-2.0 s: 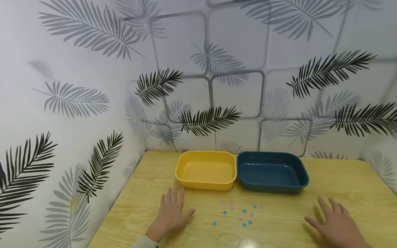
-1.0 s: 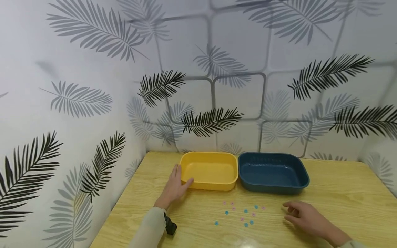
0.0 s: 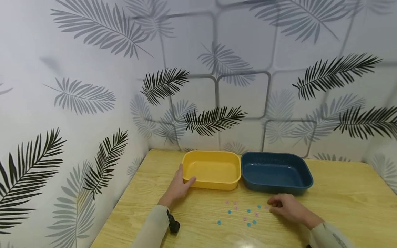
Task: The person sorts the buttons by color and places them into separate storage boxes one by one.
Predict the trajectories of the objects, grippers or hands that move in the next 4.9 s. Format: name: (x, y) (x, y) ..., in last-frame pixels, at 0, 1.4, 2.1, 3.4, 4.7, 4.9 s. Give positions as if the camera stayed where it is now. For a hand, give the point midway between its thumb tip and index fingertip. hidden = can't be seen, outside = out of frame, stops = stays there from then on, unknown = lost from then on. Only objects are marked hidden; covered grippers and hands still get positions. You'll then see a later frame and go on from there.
small pink button: (266, 207) (266, 207) (268, 209) (243, 177) (232, 166) (232, 166)
right hand: (263, 201) (259, 201) (263, 202) (240, 174) (229, 163) (229, 162)

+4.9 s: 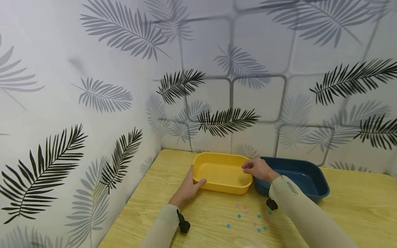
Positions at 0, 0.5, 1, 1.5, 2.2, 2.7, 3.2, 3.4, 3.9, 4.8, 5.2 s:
small pink button: (243, 169) (243, 175) (242, 182) stops
right hand: (240, 166) (240, 164) (248, 168) (254, 185) (267, 204) (268, 206) (266, 211) (264, 212) stops

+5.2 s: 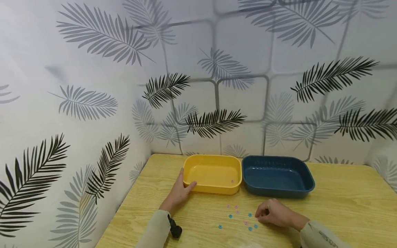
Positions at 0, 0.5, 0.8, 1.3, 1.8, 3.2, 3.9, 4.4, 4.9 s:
small pink button: (257, 218) (258, 219) (260, 220) (262, 212) (260, 205) (241, 181) (234, 175) (228, 174) (225, 176)
right hand: (252, 211) (253, 211) (256, 212) (258, 205) (256, 198) (238, 177) (232, 171) (226, 170) (223, 172)

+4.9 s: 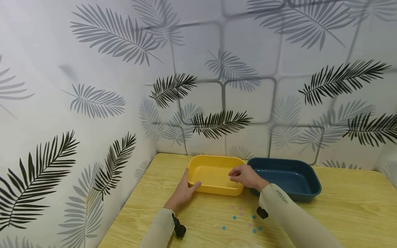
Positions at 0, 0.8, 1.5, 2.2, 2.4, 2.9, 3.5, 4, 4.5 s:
right hand: (228, 173) (228, 172) (243, 186) (247, 215) stops

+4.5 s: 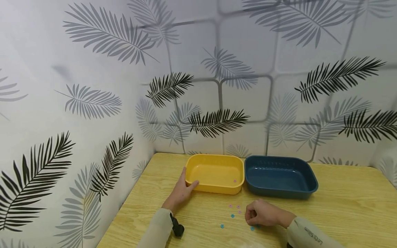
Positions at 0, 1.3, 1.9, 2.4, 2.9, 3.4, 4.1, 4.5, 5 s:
small pink button: (247, 222) (242, 197) (238, 181) (238, 175) (237, 172) (236, 170) (236, 169) (237, 180) (237, 180)
right hand: (244, 214) (239, 191) (236, 177) (236, 171) (235, 168) (234, 167) (234, 165) (235, 164) (237, 177)

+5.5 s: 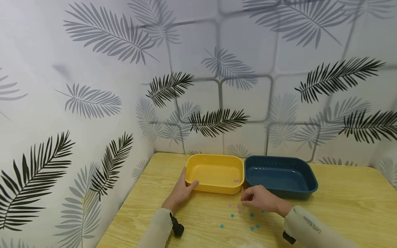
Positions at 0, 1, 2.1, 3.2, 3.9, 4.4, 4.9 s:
small pink button: (239, 212) (239, 212) (239, 211) (244, 198) (243, 185) (239, 177) (236, 172)
right hand: (239, 197) (235, 204) (236, 204) (240, 192) (240, 180) (236, 173) (234, 169)

